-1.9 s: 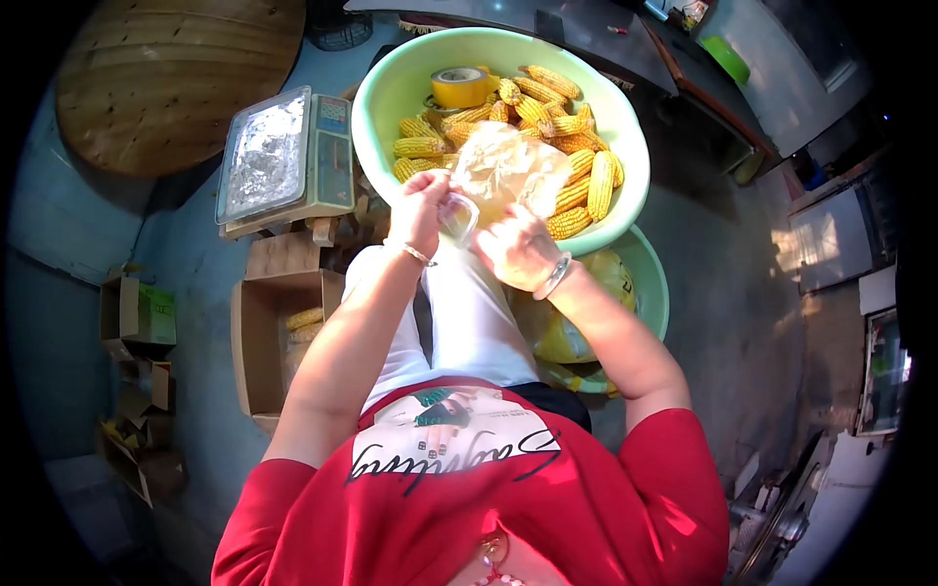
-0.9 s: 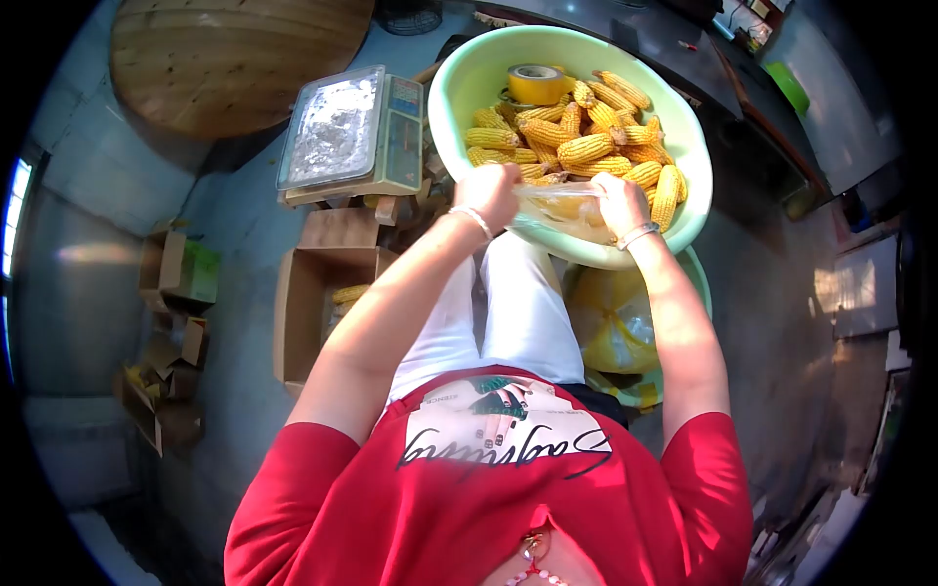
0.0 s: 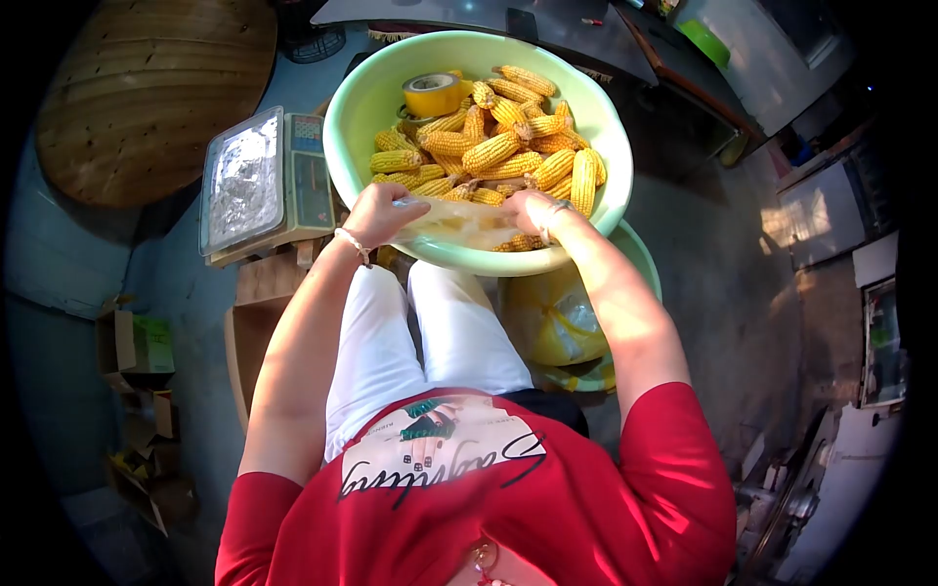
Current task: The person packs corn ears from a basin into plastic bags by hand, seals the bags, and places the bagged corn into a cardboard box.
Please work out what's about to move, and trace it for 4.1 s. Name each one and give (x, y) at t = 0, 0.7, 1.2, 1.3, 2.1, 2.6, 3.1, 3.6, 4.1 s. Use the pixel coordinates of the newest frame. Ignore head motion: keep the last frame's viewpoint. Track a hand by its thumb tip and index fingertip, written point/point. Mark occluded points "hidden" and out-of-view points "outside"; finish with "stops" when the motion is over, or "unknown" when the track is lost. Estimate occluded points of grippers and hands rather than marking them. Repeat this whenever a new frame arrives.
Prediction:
clear plastic bag: (459, 223) (508, 227) (498, 225) (494, 225) (500, 223) (480, 220) (482, 228) (496, 218) (483, 229)
large yellow corn ear: hidden (447, 198) (447, 198) (447, 198) (459, 155) (409, 168) stops
yellow corn ear: hidden hidden hidden hidden hidden hidden hidden (499, 163) (490, 190)
left hand: (423, 206)/(409, 211) (478, 227)/(458, 232) (467, 249)/(449, 245) (467, 248)/(449, 245) (469, 247)/(451, 245) (470, 238)/(451, 238) (469, 225)/(455, 228) (466, 195)/(454, 205) (457, 184)/(450, 195)
right hand: (509, 223)/(498, 215) (518, 192)/(511, 178) (499, 195)/(486, 189) (480, 209)/(463, 194) (467, 187)/(471, 161) (457, 211)/(454, 193) (458, 223)/(465, 213) (500, 179)/(495, 161) (498, 217)/(474, 184)

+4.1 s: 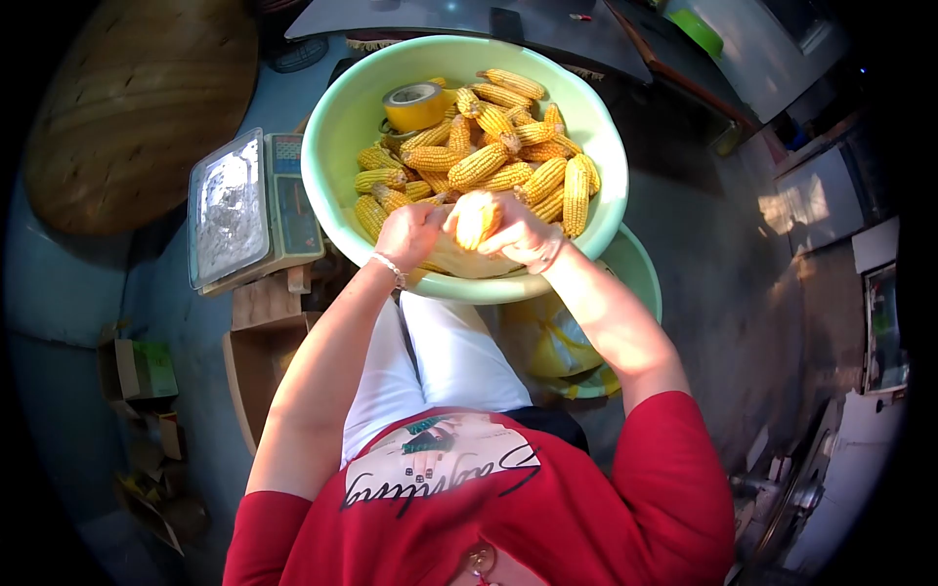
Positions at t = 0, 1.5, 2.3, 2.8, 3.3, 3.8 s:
clear plastic bag: (472, 256) (480, 228) (480, 231) (473, 249) (465, 246) (472, 219)
yellow corn ear: (475, 221) (466, 235) (464, 238) (453, 243) (459, 233) (462, 239)
short yellow corn ear: (544, 151) (534, 127) (546, 97) (469, 228) (470, 211) (468, 214)
left hand: (442, 212)/(436, 221) (444, 220)/(433, 227) (444, 217)/(433, 224) (435, 207)/(430, 211) (432, 209)/(430, 212) (414, 199)/(416, 193)
right hand: (485, 250)/(458, 216) (536, 164)/(545, 155) (552, 97)/(542, 95) (470, 250)/(450, 228) (478, 211)/(466, 202) (542, 218)/(541, 221)

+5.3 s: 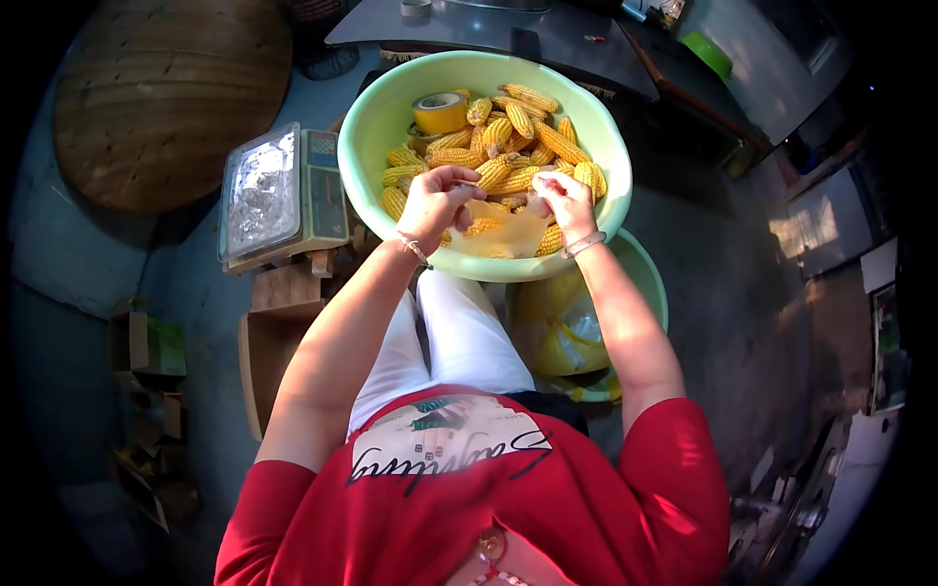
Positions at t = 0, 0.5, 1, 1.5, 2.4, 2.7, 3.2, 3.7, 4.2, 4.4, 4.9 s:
clear plastic bag: (501, 230) (517, 230) (504, 235) (434, 200) (256, 174) (257, 189) stops
short yellow corn ear: (485, 227) (500, 232) hidden hidden hidden (252, 187) stops
left hand: (474, 190)/(477, 180) (504, 205)/(502, 190) (511, 193)/(503, 181) (433, 123)/(423, 111) (257, 172)/(256, 165) (297, 224)/(293, 213) (315, 251)/(305, 236) (397, 198)/(399, 186) (425, 208)/(426, 203) stops
right hand: (535, 180)/(531, 182) (541, 194)/(534, 180) (530, 209)/(533, 179) (531, 234)/(531, 229) stops

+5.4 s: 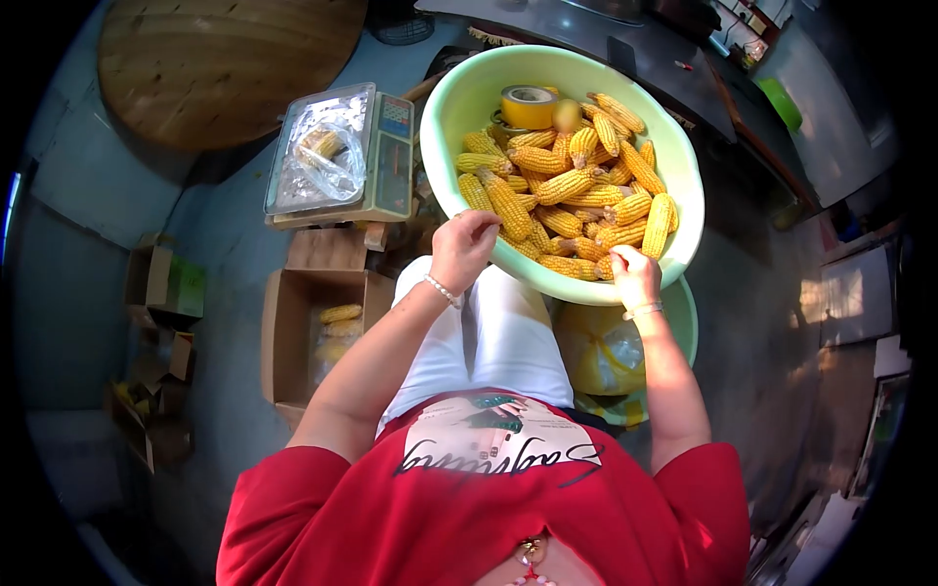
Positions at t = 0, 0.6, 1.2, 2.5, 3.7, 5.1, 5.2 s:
clear plastic bag: (327, 154) (327, 154) (326, 151) (359, 132) (563, 250) stops
short yellow corn ear: (321, 144) (321, 144) (321, 144) (359, 159) hidden hidden hidden
left hand: (495, 229)/(495, 223) (482, 221)/(485, 216) (366, 194)/(338, 174) (346, 61)/(343, 50) (590, 226)/(589, 219) (573, 232)/(571, 224) (577, 230)/(573, 225)
right hand: (614, 255)/(613, 251) (614, 255)/(614, 252) (613, 255)/(614, 251) (616, 253)/(615, 251) (570, 246)/(574, 212) (583, 221)/(573, 242) (586, 220)/(574, 235)

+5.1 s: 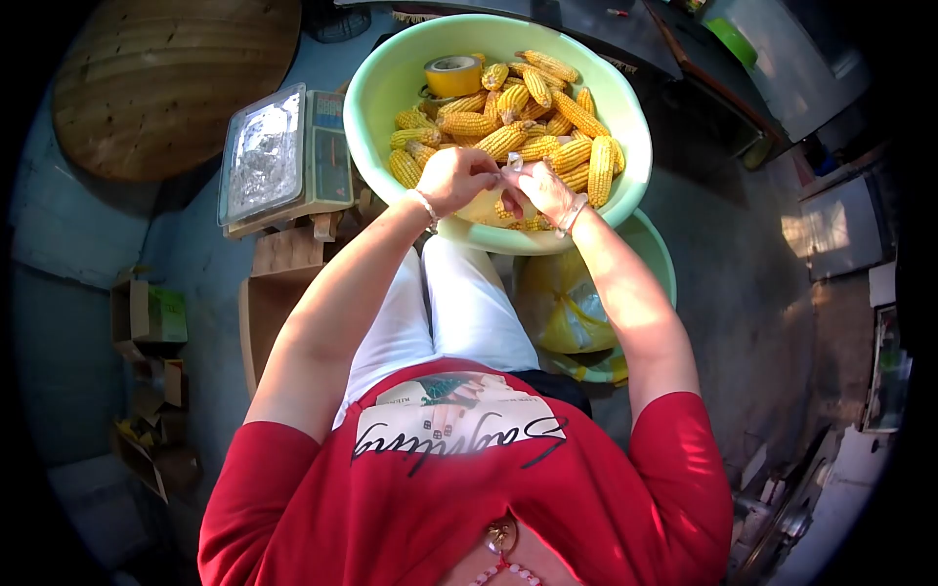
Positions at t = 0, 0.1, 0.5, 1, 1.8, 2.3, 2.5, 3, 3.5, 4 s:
clear plastic bag: (491, 202) (493, 202) (493, 208) (489, 215) (489, 210) (504, 213) (513, 201) (447, 153) (274, 234) (273, 345)
short yellow corn ear: hidden hidden hidden hidden hidden hidden hidden (440, 190) (272, 251) (272, 347)
left hand: (494, 182)/(493, 175) (496, 179)/(494, 175) (499, 191)/(506, 176) (489, 192)/(502, 192) (490, 172)/(487, 166) (509, 198)/(513, 187) (515, 182)/(506, 187) (458, 98)/(457, 103) (247, 200)/(249, 213) (254, 320)/(257, 319)
right hand: (504, 170)/(500, 193) (508, 168)/(499, 186) (514, 184)/(503, 182) (496, 180)/(491, 178) (493, 195)/(488, 186) (506, 189)/(500, 181) (537, 184)/(533, 171) (551, 195)/(546, 191) stops

